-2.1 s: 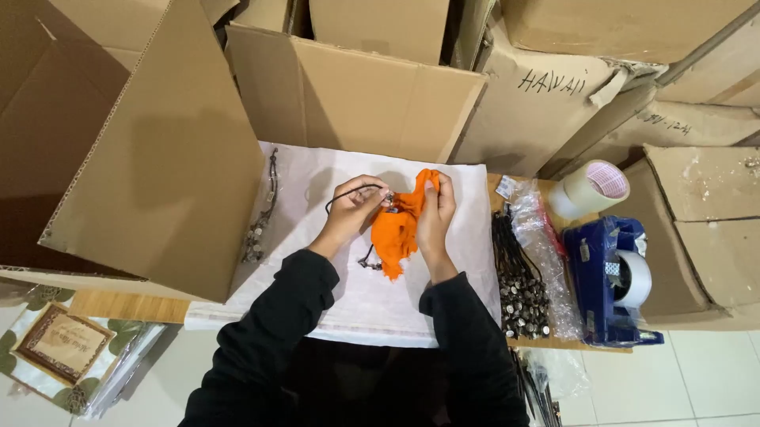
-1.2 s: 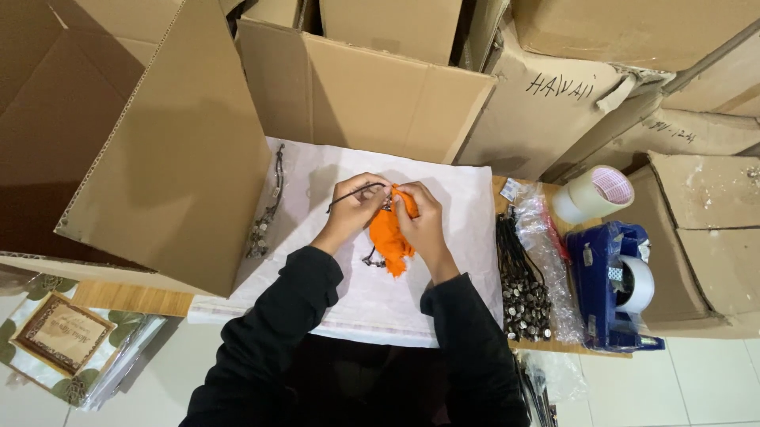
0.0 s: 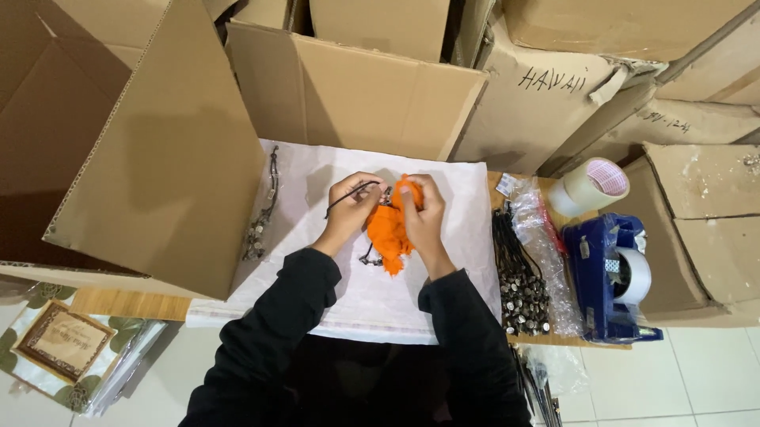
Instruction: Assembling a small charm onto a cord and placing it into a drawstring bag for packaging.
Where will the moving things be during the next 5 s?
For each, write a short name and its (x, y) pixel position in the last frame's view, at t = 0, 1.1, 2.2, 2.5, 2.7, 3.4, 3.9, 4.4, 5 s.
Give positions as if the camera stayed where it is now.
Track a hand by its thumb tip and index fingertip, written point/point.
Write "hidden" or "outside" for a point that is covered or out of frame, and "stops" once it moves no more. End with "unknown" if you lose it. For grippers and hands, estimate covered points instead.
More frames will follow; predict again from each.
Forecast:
right hand: (407, 184)/(404, 180) (404, 190)/(408, 183) (403, 183)/(400, 180) (407, 184)/(393, 173) (386, 191)/(375, 181) (387, 189)/(379, 201) (398, 189)/(391, 178) (387, 188)/(376, 190) (394, 187)/(384, 192)

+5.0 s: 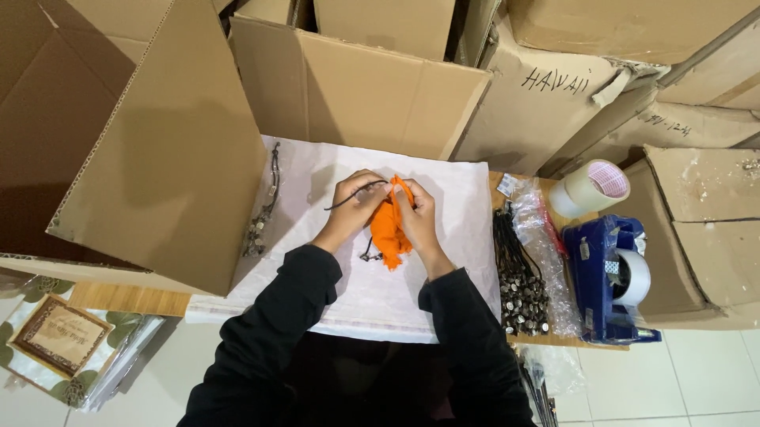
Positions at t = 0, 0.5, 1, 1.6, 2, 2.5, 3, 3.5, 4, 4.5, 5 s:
black cord bracelet with metal charms: (379, 187) (382, 188) (374, 183) (376, 181) (376, 182) (371, 178) (369, 175) (379, 177) (375, 181) stops
left hand: (392, 185)/(392, 187) (390, 184)/(394, 181) (385, 179)/(388, 177) (381, 182)/(387, 177) (381, 177)/(386, 176) (375, 173)/(377, 173) (372, 168)/(373, 168) (386, 177)/(384, 168) (383, 183)/(375, 171) stops
right hand: (396, 185)/(387, 189) (413, 184)/(417, 178) (388, 186)/(387, 181) (390, 185)/(381, 196) (403, 181)/(391, 185) (379, 191)/(374, 185) (388, 185)/(377, 185) (390, 186)/(381, 199) (394, 184)/(387, 201) (381, 191)/(378, 178) (403, 182)/(394, 202)

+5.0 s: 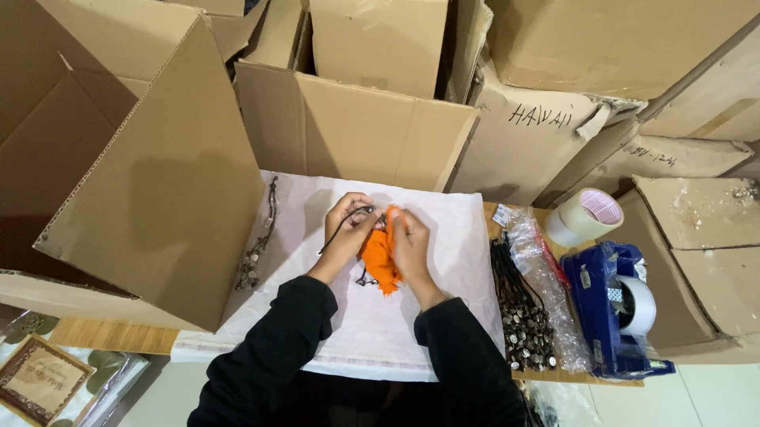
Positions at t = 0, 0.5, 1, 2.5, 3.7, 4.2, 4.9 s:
left hand: (378, 212)/(373, 203) (375, 214)/(370, 202) (376, 210)/(370, 200) (379, 211)/(370, 202) (387, 219)/(388, 213) (392, 223)/(391, 219) (381, 221)/(383, 218)
right hand: (398, 212)/(390, 232) (383, 215)/(375, 213) (399, 207)/(391, 201) (390, 215)/(396, 205) (410, 210)/(401, 205) (402, 210)/(392, 210) (391, 216)/(388, 206)

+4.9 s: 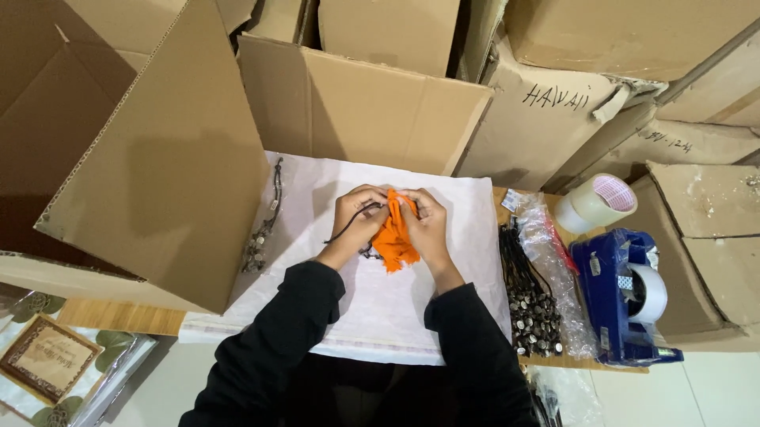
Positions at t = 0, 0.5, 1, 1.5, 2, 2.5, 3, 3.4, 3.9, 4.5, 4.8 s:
left hand: (388, 206)/(390, 203) (391, 199)/(390, 191) (381, 192)/(381, 188) (384, 197)/(393, 191) (371, 196)/(377, 191) (377, 206)/(383, 198) (384, 198)/(381, 190) (382, 191)/(375, 183) (387, 197)/(380, 190) (390, 204)/(382, 193) (391, 205)/(382, 192)
right hand: (399, 200)/(396, 191) (436, 194)/(437, 191) (391, 203)/(385, 188) (398, 203)/(390, 192) (414, 195)/(408, 188) (386, 204)/(384, 195) (408, 196)/(405, 194) (407, 192)/(398, 192) (404, 197)/(398, 198) (402, 197)/(401, 191) (405, 195)/(410, 193)

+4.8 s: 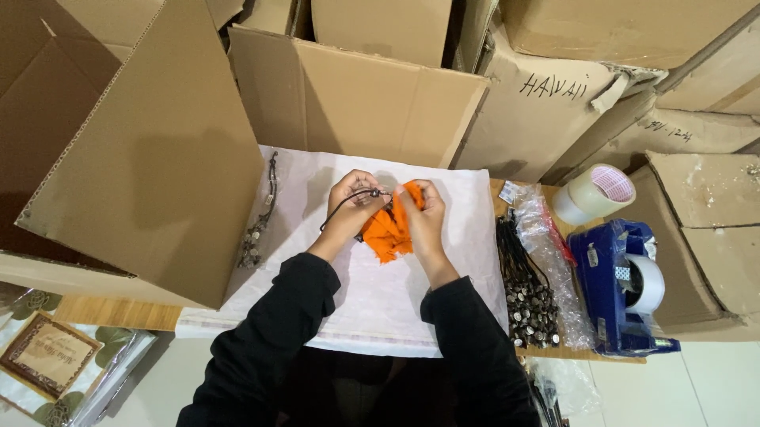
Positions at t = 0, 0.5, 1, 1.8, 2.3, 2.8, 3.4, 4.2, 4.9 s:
black cord bracelet with metal charms: (376, 195) (378, 197) (364, 186) (365, 190) (362, 189) (369, 190) (365, 184) stops
left hand: (388, 197)/(378, 185) (388, 200)/(378, 185) (374, 184)/(364, 178) (377, 186)/(381, 181) (375, 186)/(379, 181) (375, 184)/(379, 179) (377, 186)/(376, 177) (386, 190)/(377, 176) (380, 185)/(371, 174)
right hand: (402, 187)/(407, 185) (409, 184)/(414, 185) (378, 197)/(371, 187) (411, 186)/(390, 180) (381, 197)/(379, 194) (412, 184)/(402, 181) (386, 196)/(380, 195) (392, 186)/(386, 177) (389, 199)/(378, 202)

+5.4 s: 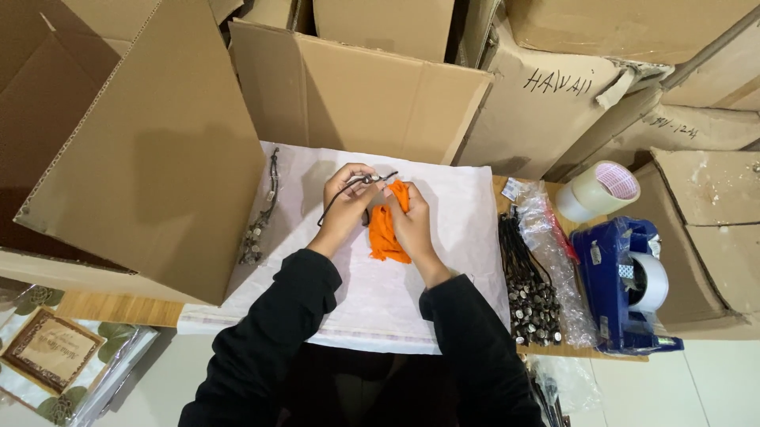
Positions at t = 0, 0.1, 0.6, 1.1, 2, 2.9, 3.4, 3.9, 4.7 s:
black cord bracelet with metal charms: (369, 179) (369, 180) (368, 179) (369, 180) (368, 179) (362, 191) (366, 192) (360, 193) (365, 198)
left hand: (381, 182)/(371, 171) (382, 185)/(373, 171) (378, 181)/(369, 170) (379, 183)/(371, 172) (380, 181)/(371, 168) (385, 188)/(380, 179) (386, 189)/(389, 185) (377, 190)/(381, 184) (388, 199)/(392, 189)
right hand: (390, 191)/(389, 193) (390, 192)/(390, 194) (394, 198)/(378, 189) (385, 198)/(385, 191) (400, 182)/(387, 176) (388, 198)/(384, 175) (431, 180)/(439, 178) (391, 190)/(383, 178) (400, 185)/(393, 201)

